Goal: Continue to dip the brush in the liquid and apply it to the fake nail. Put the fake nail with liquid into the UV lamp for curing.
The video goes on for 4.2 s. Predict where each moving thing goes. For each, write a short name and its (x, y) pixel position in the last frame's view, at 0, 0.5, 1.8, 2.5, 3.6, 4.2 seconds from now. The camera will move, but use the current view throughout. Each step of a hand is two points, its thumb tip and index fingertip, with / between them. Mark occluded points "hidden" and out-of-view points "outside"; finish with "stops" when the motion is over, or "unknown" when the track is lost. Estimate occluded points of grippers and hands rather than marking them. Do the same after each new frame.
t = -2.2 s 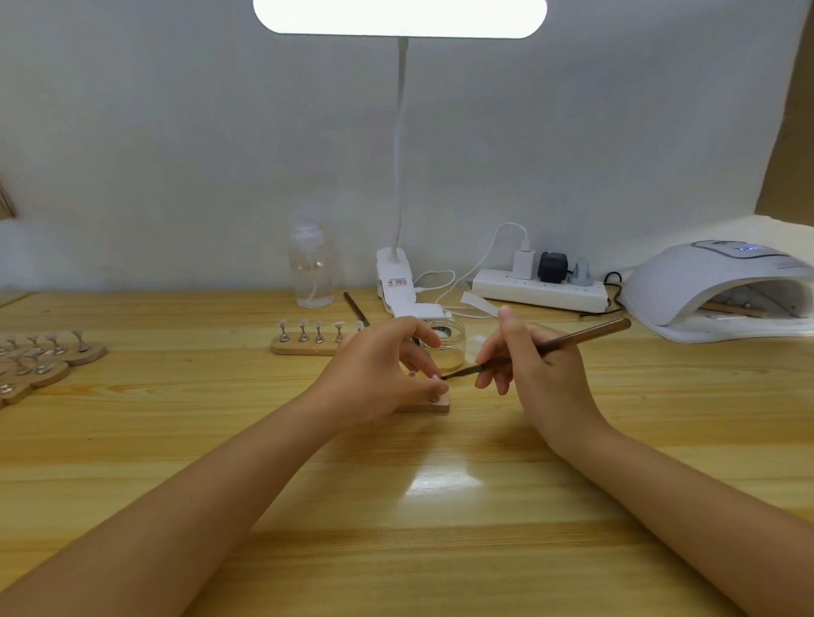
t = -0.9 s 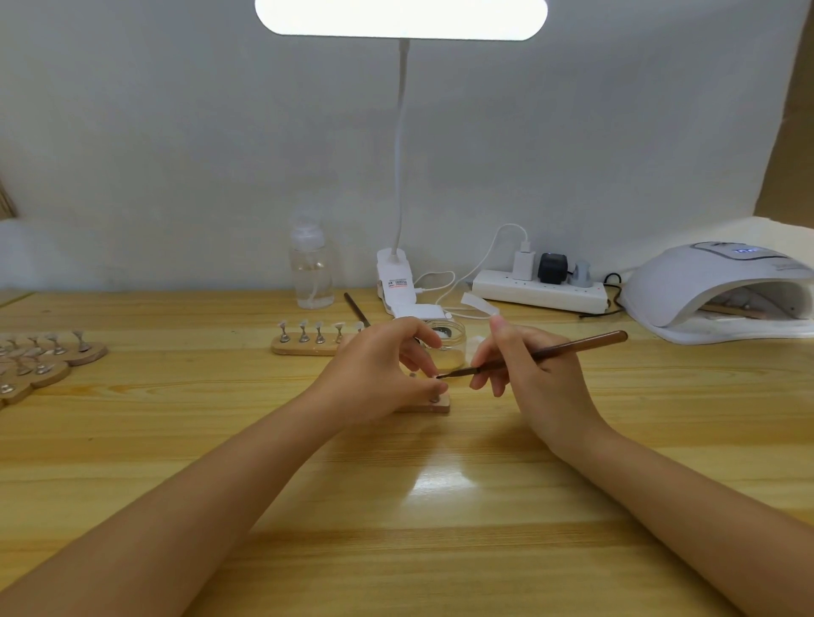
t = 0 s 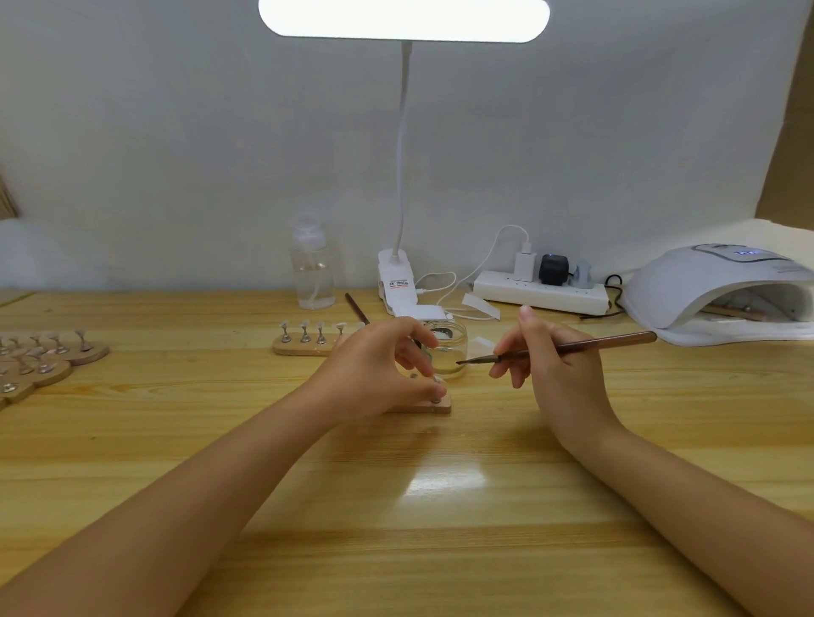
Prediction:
brown nail brush: (557, 349) (546, 357) (493, 405) (466, 367) stops
wooden nail holder strip: (413, 407) (413, 407) (417, 361) (590, 338) (766, 316) (740, 315)
metal stand with fake nail: (436, 388) (435, 391) (459, 351) (635, 326) (808, 324) hidden
left hand: (453, 390)/(446, 343) (403, 399)/(405, 340) (394, 373)/(398, 327) (575, 349)/(562, 299) (679, 312)/(680, 282) (680, 326)/(669, 287)
right hand: (519, 307)/(490, 351) (493, 321)/(490, 326) (473, 376)/(457, 345) (631, 349)/(615, 335) (800, 338)/(808, 333) (731, 325)/(743, 330)

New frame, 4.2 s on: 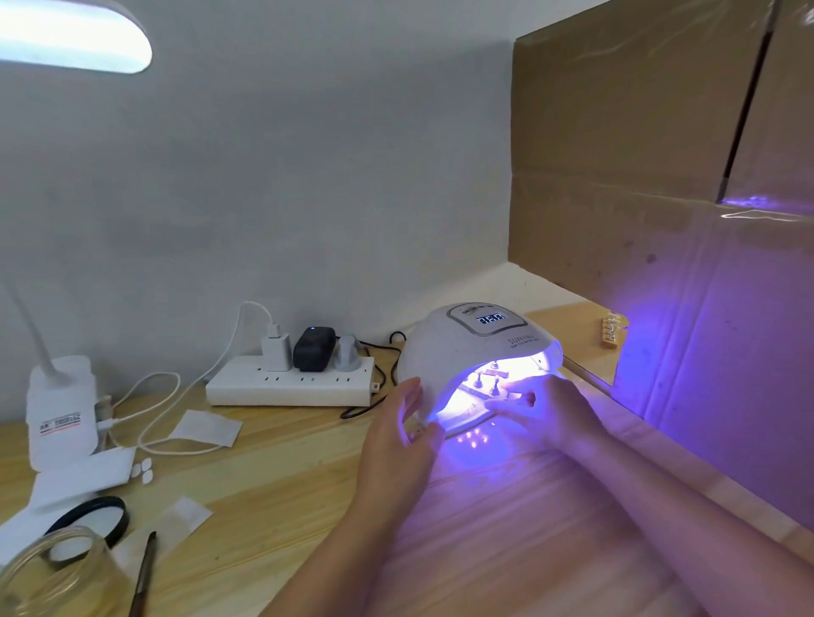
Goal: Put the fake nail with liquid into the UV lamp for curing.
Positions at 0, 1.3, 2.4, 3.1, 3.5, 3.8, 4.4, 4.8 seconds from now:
wooden nail holder strip: (490, 392) (485, 393) (485, 393) (505, 374) (493, 374) stops
wooden nail holder strip: hidden (609, 411) (591, 371) stops
left hand: (433, 422)/(420, 371) (435, 421)/(422, 374) (434, 422)/(423, 376) (434, 422)/(426, 377) (435, 418)/(428, 376) (433, 419)/(427, 374) (427, 414)/(419, 374) (381, 406)/(377, 373)
right hand: (486, 399)/(501, 396) (626, 441)/(653, 451) (557, 395)/(568, 410) (501, 366)/(522, 359) (519, 366)/(531, 400) (488, 301)/(465, 284) (493, 287)/(476, 262) (419, 413)/(408, 423)

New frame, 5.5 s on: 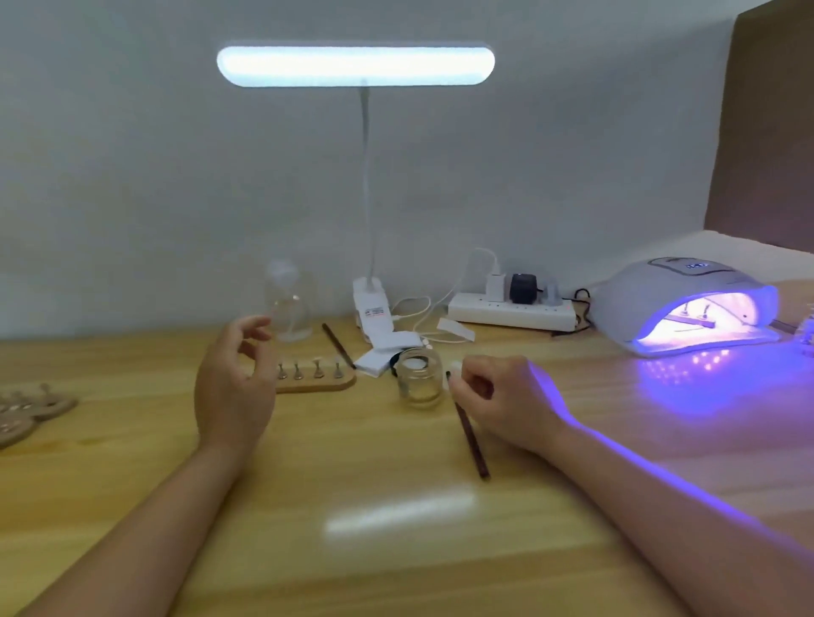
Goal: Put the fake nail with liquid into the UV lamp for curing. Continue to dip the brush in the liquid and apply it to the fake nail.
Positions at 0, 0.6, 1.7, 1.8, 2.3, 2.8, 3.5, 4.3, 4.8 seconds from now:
brown nail brush: (467, 426) (467, 426) (463, 305) (447, 311) (465, 302) (498, 299) (473, 415) (460, 419) (456, 421)
wooden nail holder strip: (303, 380) (306, 390) (437, 428) (436, 427) (414, 425) (413, 426) (397, 439) stops
metal stand with fake nail: hidden (267, 388) (388, 417) (388, 416) (368, 412) (368, 407) (377, 413) stops
metal stand with fake nail: (281, 371) (288, 383) (413, 414) (413, 413) (392, 409) stops
left hand: (265, 339)/(270, 316) (285, 404)/(268, 374) (410, 442)/(401, 411) (410, 441)/(401, 409) (395, 435)/(383, 403) (378, 414)/(382, 405) (381, 420)/(383, 415) stops
right hand: (448, 376)/(484, 400) (452, 387)/(446, 393) (413, 293)/(442, 322) (400, 311)/(431, 335) (426, 282)/(452, 312) (475, 269)/(481, 305) (430, 377)/(403, 411) (411, 382)/(397, 423) (406, 384)/(396, 418)

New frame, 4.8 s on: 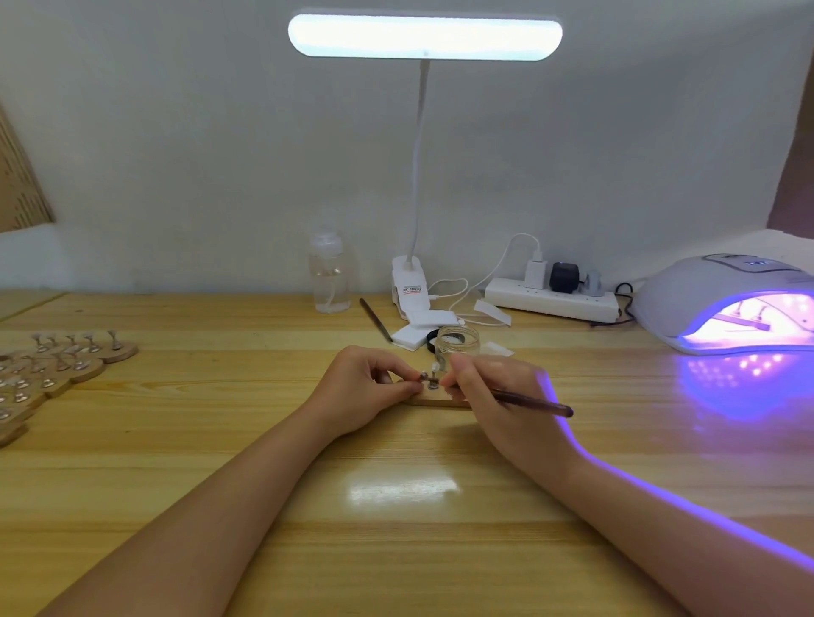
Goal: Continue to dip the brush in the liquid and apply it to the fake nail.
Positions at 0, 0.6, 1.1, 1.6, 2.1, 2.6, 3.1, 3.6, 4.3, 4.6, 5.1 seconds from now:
brown nail brush: (496, 394) (503, 396) (508, 390) (505, 395) (505, 397) (504, 396) (503, 396) (505, 395) (498, 393) (503, 396) (519, 387)
left hand: (421, 386)/(425, 381) (420, 386)/(423, 383) (423, 389)/(413, 386) (426, 386)/(415, 387) (422, 388)/(413, 390) (423, 389)/(412, 389) (423, 389)/(412, 390) (423, 389)/(412, 389) (422, 388)/(412, 390) (420, 388)/(410, 390) (424, 385)/(422, 379)
right hand: (454, 351)/(439, 384) (453, 348)/(440, 388) (465, 339)/(446, 375) (460, 351)/(439, 380) (456, 344)/(443, 388) (463, 350)/(441, 388) (461, 352)/(438, 386) (464, 352)/(442, 389) (457, 349)/(438, 387) (454, 350)/(437, 388) (476, 341)/(452, 370)

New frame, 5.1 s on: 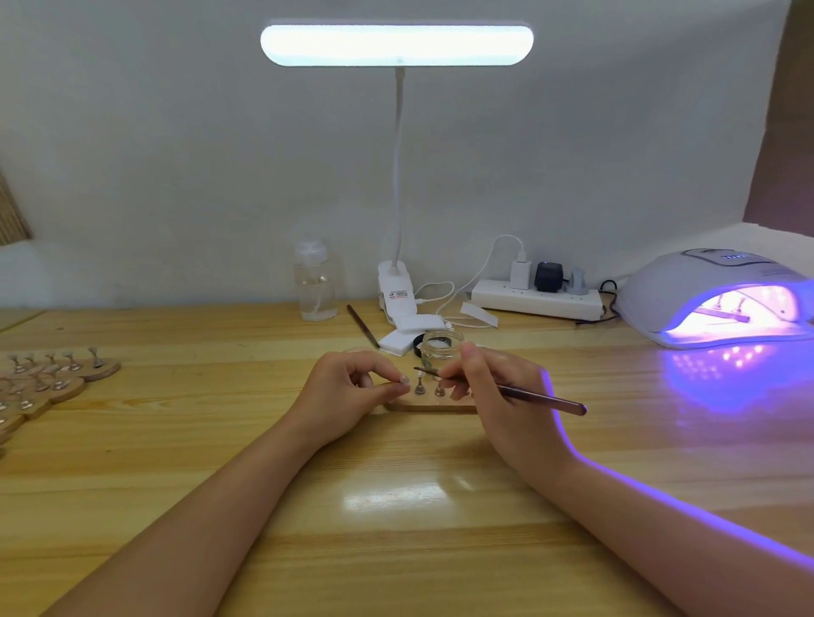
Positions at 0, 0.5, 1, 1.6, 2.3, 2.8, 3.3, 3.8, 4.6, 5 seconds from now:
brown nail brush: (501, 389) (488, 391) (489, 392) (506, 384) (528, 309) (460, 308) (507, 285) (525, 382) (506, 390) (510, 393)
metal stand with fake nail: (420, 384) (420, 384) (420, 384) (420, 384) (420, 378) (420, 379) (420, 373) (421, 364) (424, 369) (424, 371)
left hand: (410, 390)/(407, 385) (409, 388)/(413, 374) (408, 387)/(415, 369) (407, 380)/(405, 374) (434, 384)/(426, 379) (433, 388)/(426, 385) (429, 381)/(424, 376) (424, 370)/(429, 360) (426, 377)/(431, 355) (427, 375)/(434, 363)
right hand: (458, 345)/(435, 375) (449, 351)/(423, 377) (448, 350)/(422, 381) (475, 338)/(441, 375) (482, 287)/(478, 304) (418, 311)/(452, 326) (470, 272)/(495, 299) (460, 338)/(448, 347) (467, 349)/(441, 372) (457, 351)/(441, 378)

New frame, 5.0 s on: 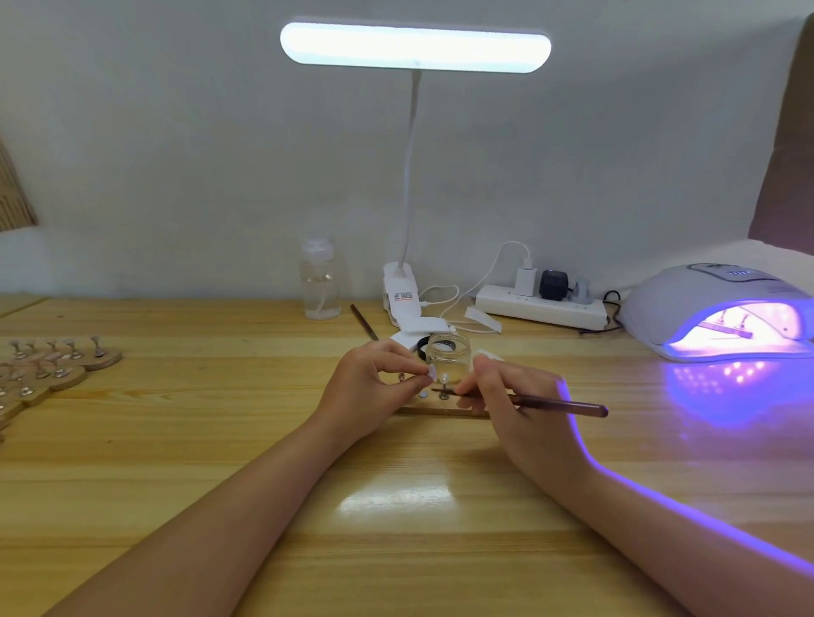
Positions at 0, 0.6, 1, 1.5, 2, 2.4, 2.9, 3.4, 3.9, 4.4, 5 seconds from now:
left hand: (433, 378)/(441, 366) (432, 378)/(439, 368) (435, 380)/(440, 364) (433, 382)/(438, 370) (424, 366)/(421, 365) (427, 367)/(424, 368) stops
right hand: (467, 355)/(450, 382) (469, 348)/(452, 373) (476, 350)/(455, 382) (476, 351)/(455, 384) (469, 353)/(451, 362) (468, 356)/(445, 370) (468, 352)/(448, 364) (459, 351)/(446, 374) (456, 358)/(446, 384) stops

